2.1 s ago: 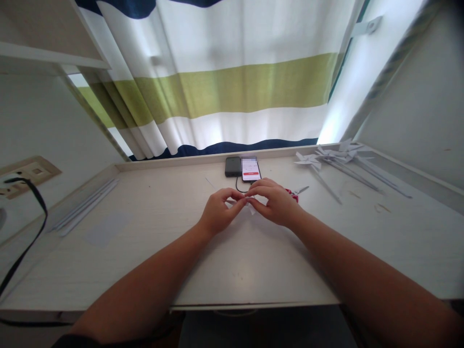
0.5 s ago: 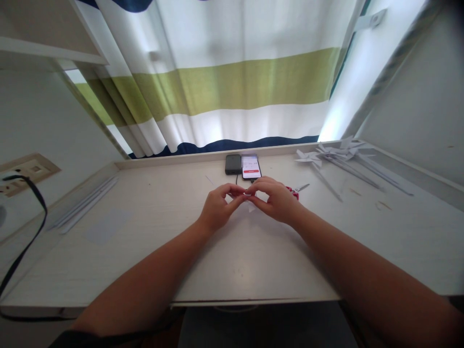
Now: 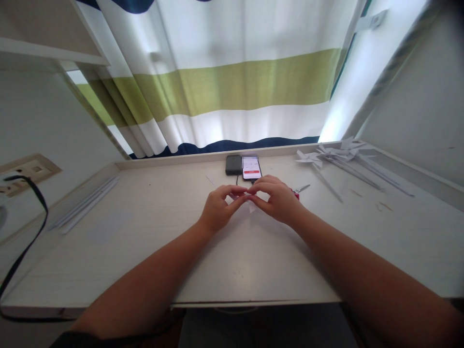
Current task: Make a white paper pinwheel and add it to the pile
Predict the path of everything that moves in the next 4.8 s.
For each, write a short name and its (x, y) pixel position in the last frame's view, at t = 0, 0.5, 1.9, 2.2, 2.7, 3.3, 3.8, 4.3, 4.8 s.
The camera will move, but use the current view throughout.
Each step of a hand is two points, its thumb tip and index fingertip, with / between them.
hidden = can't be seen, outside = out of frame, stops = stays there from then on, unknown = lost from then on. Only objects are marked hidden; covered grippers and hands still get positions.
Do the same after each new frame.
left hand: (248, 199)/(247, 191) (248, 199)/(247, 195) (245, 198)/(245, 198) (247, 199)/(246, 198) (248, 201)/(248, 197) (246, 202)/(246, 203) (246, 205)/(246, 207) (247, 207)/(248, 207) (244, 206)/(245, 209)
right hand: (250, 197)/(249, 196) (249, 198)/(248, 198) (254, 198)/(250, 199) (251, 201)/(251, 203) (253, 200)/(250, 203) (253, 203)/(253, 204) (254, 205)/(254, 206) (255, 205)/(254, 207) (284, 191)/(275, 188)

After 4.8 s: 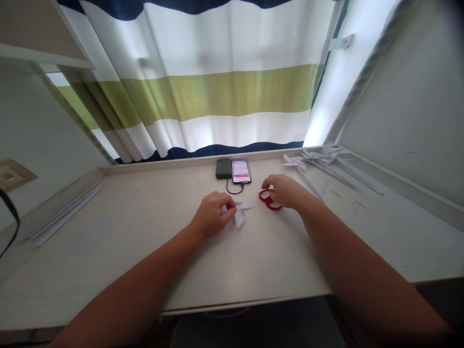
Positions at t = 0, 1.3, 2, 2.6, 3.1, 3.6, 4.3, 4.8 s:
white paper pinwheel head: (237, 211) (251, 220) (252, 222) (252, 223) (252, 227) (252, 229) (250, 221) (246, 214)
red-handled scissors: (273, 197) hidden (279, 199) (277, 201) (276, 204) (274, 207) (291, 190) (270, 193)
left hand: (233, 209)/(234, 212) (246, 219)/(247, 220) (249, 222)/(249, 223) (249, 223)/(250, 224) (249, 225)/(251, 227) (248, 227)/(250, 230) (246, 219)/(247, 219) (244, 213)/(246, 208)

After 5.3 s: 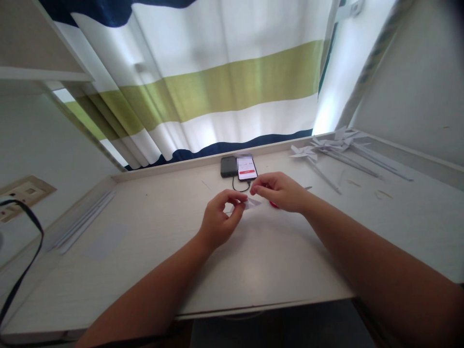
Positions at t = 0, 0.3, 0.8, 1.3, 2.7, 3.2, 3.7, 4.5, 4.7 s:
left hand: (243, 206)/(246, 200) (240, 205)/(242, 200) (239, 212)/(245, 216) (242, 214)/(244, 212) (244, 209)/(240, 204) (245, 210)/(244, 209) (244, 209)/(244, 203) (245, 207)/(246, 205) (245, 207)/(248, 205)
right hand: (254, 190)/(252, 196) (253, 203)/(246, 204) (256, 206)/(255, 207) (255, 210)/(251, 213) (257, 213)/(250, 213) (257, 211)/(251, 214) (257, 210)/(252, 214) (256, 208)/(251, 209) (256, 209)/(251, 208)

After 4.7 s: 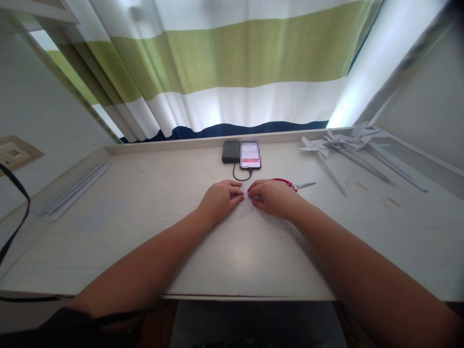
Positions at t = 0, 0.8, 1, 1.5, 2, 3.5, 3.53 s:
right hand: (254, 200)/(249, 199) (253, 195)/(249, 197) (253, 195)/(250, 198) (251, 195)/(250, 197) (248, 200)/(245, 201) (248, 206)/(246, 204) (247, 207)/(246, 204)

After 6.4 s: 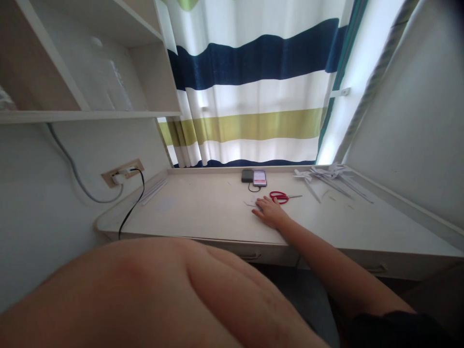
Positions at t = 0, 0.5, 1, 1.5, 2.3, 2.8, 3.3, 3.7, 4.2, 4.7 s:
right hand: (253, 210)/(256, 204) (254, 211)/(255, 204) (256, 200)/(257, 203) (259, 207)/(257, 203) (328, 189)/(330, 189) (326, 192)/(328, 194) (263, 190)/(260, 191) (264, 193)/(261, 194) (261, 211)/(259, 213) (277, 204)/(271, 206)

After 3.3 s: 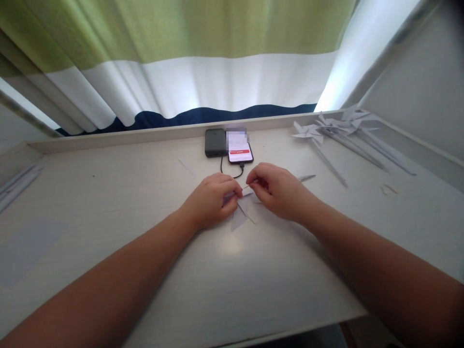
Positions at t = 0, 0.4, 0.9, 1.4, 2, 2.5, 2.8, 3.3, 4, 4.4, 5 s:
white paper pinwheel head: (241, 203) (236, 200) (238, 200) (238, 198) (241, 205) (242, 203) (245, 205) (242, 210) (248, 212) stops
wooden toothpick: (247, 215) (234, 229) (242, 228) hidden hidden hidden (251, 194) (251, 200) (251, 204) stops
left hand: (234, 198)/(242, 198) (233, 200)/(237, 193) (233, 199)/(238, 193) (236, 200)/(241, 191) (238, 201)/(243, 196) (235, 200)/(244, 198) (241, 197)/(247, 199) (247, 207)/(237, 205) (247, 209)/(246, 206) stops
right hand: (256, 187)/(250, 189) (259, 193)/(252, 195) (258, 246)/(255, 253) (286, 214)/(274, 217) (272, 197)/(266, 203) (268, 195)/(260, 200) (266, 194)/(257, 197) (262, 199)/(257, 201) (262, 204)/(257, 206) stops

